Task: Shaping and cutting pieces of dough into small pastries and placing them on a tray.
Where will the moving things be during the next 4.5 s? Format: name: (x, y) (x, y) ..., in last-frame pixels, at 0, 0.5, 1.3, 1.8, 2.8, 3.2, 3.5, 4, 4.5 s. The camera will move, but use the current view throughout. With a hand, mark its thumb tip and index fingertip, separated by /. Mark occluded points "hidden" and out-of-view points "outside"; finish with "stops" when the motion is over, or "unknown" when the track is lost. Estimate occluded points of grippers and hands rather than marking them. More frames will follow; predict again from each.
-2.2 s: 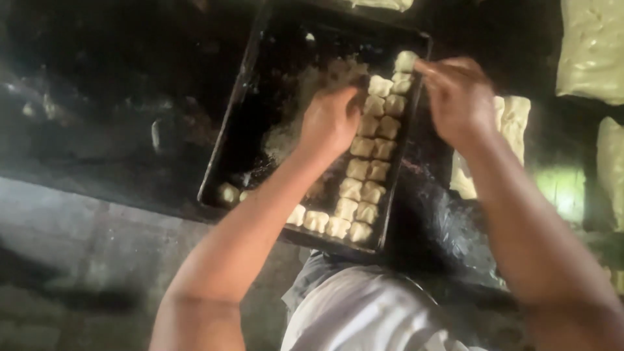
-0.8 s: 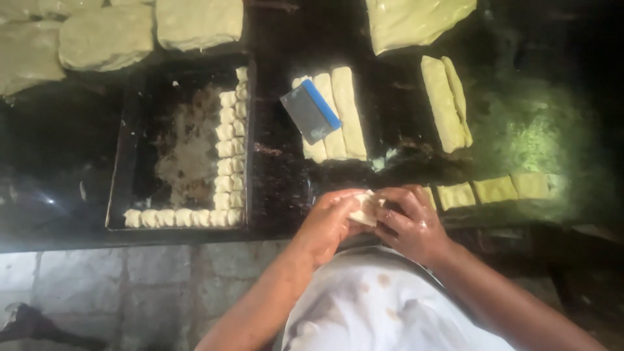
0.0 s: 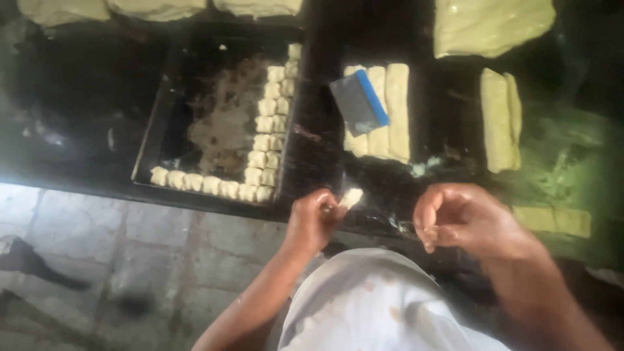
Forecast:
small dough piece: (350, 199) (335, 181) (275, 138) (276, 57) stops
small dough piece: (460, 210) (460, 210) hidden hidden (420, 212) (313, 186) (343, 203) (378, 197) (435, 197)
tiny dough scrap: (430, 235) (393, 203) (345, 163) (345, 163) (345, 163) (347, 169) hidden hidden hidden
left hand: (347, 209)/(338, 211) (334, 194)/(324, 174) (255, 151)/(238, 116) (239, 86)/(242, 81) (378, 207)/(385, 182) (314, 195)/(317, 186) (336, 206)/(344, 190) (376, 195)/(382, 187) (431, 210)/(432, 187)
right hand: (418, 222)/(420, 214) (337, 179)/(339, 170) (277, 129)/(278, 122) (288, 41)/(282, 33) (429, 224)/(430, 211) (351, 178)/(353, 163) (349, 202)/(351, 190) (390, 218)/(392, 204) (440, 195)/(438, 188)

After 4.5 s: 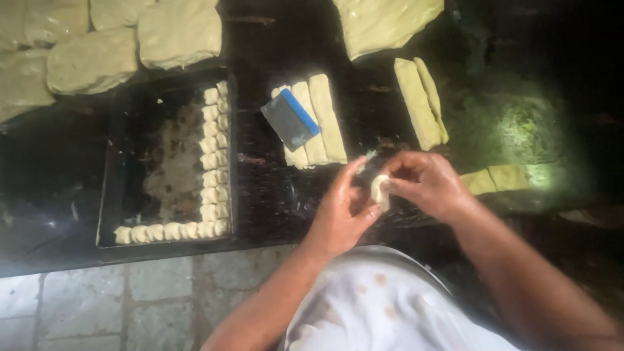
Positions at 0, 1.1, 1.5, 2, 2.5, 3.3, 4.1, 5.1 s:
small dough piece: (380, 191) (393, 196) (400, 198) (356, 198) (313, 183) (328, 191) (318, 194) (205, 198)
left hand: (378, 204)/(375, 182) (392, 200)/(388, 185) (399, 207)/(396, 189) (360, 203)/(357, 193) (316, 185)/(316, 174) (336, 199)/(337, 186) (317, 193)/(314, 183) (190, 218)/(175, 195)
right hand: (388, 187)/(386, 181) (448, 193)/(445, 191) (419, 221)/(415, 200) (376, 221)/(367, 210) (355, 220)/(348, 217) (345, 206)/(338, 192) (383, 245)/(365, 234) (214, 196)/(215, 188)

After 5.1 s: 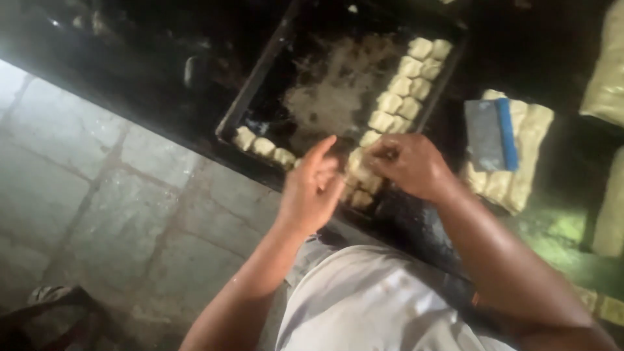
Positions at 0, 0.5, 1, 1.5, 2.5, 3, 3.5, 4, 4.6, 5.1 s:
small dough piece: (359, 164) (335, 169) (332, 166) (328, 160) stops
small dough piece: (583, 299) (583, 299) (577, 296) (571, 293) (433, 231) (453, 214) (492, 232) (500, 251) (531, 278) (496, 244)
left hand: (339, 176)/(333, 141) (322, 176)/(331, 167) (334, 159)/(338, 156) (437, 196)/(443, 179) (431, 233)/(430, 220) (456, 222)/(458, 209) (491, 253)/(495, 227) (492, 236)/(505, 236) (529, 293)/(525, 271) (486, 250)/(491, 237)
right hand: (370, 168)/(369, 158) (401, 169)/(389, 143) (566, 243)/(565, 235) (594, 305)/(601, 294) (611, 248)/(602, 244) (617, 263)/(614, 264) (508, 232)/(518, 223) (492, 269)/(516, 249) (522, 275)/(518, 265) (500, 276)/(510, 264)

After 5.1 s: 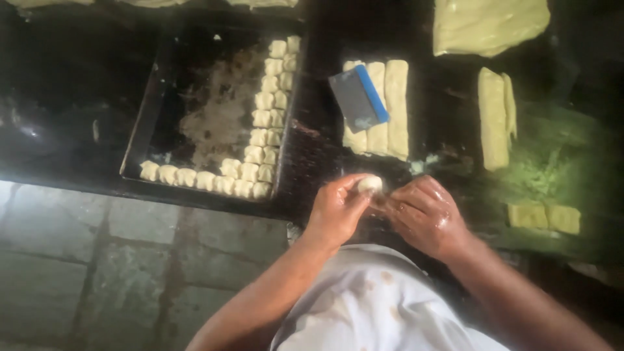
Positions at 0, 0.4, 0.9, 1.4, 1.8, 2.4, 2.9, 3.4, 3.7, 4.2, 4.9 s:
small dough piece: (370, 185) (272, 176) (192, 137) (216, 148) (220, 145) (227, 139) stops
small dough piece: (527, 215) (527, 215) (527, 215) (527, 215) (527, 215) (432, 215) (417, 202) (426, 201) (417, 190) (395, 189) (374, 182)
left hand: (371, 195)/(377, 182) (275, 181)/(263, 147) (177, 149)/(172, 136) (211, 141)/(217, 138) (256, 125)/(251, 100) (443, 220)/(448, 209) (430, 199)/(432, 190) (427, 208)/(435, 192) (424, 199)/(429, 189) (402, 194)/(402, 183) (372, 194)/(379, 179)
right hand: (390, 215)/(386, 200) (290, 175)/(280, 161) (243, 134)/(233, 122) (425, 144)/(421, 139) (576, 211)/(571, 190) (454, 220)/(457, 204) (432, 214)/(437, 202) (427, 201)/(441, 188) (434, 219)/(443, 194) (507, 123)/(509, 114) (384, 214)/(385, 187)

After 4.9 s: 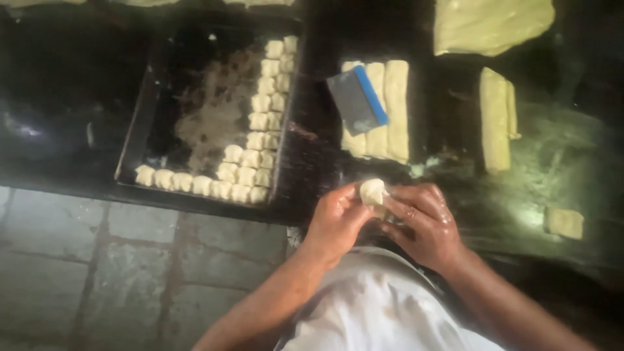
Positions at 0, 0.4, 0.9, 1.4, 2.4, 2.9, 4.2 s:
small dough piece: (372, 192) (324, 186) (233, 127) (236, 132) (224, 116) stops
small dough piece: (564, 222) (564, 222) hidden hidden (450, 229) (419, 203) (255, 164)
left hand: (370, 203)/(377, 187) (304, 193)/(307, 180) (199, 153)/(185, 127) (224, 133)/(229, 130) (432, 228)/(442, 191) (421, 197)/(424, 191) (246, 158)/(241, 133)
right hand: (382, 223)/(383, 197) (322, 188)/(315, 180) (226, 122)/(234, 118) (303, 121)/(293, 108) (468, 228)/(468, 217) (427, 222)/(434, 210) (263, 161)/(255, 151)

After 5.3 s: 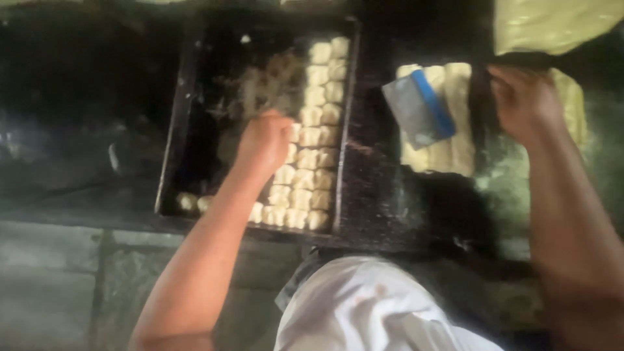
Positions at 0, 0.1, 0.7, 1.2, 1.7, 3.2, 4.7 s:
dough scraper with blue handle: (418, 108) (418, 108) (418, 108) (418, 108) (418, 108) (418, 108) (585, 208)
small dough piece: (293, 133) (299, 133) (353, 125) stops
long dough strip: (459, 119) (459, 119) (483, 234) (597, 204) (588, 204) (573, 206) (531, 203)
left hand: (288, 127)/(287, 135) (291, 126)/(289, 132) (460, 187)/(488, 177) (541, 218)/(533, 183) (536, 212)/(549, 196) (466, 206)/(473, 198) (448, 194)/(447, 187)
right hand: (496, 83)/(492, 70) (480, 70)/(480, 50) (524, 257)/(534, 236) outside (591, 225)/(611, 199) (467, 233)/(471, 201) (567, 214)/(574, 207)

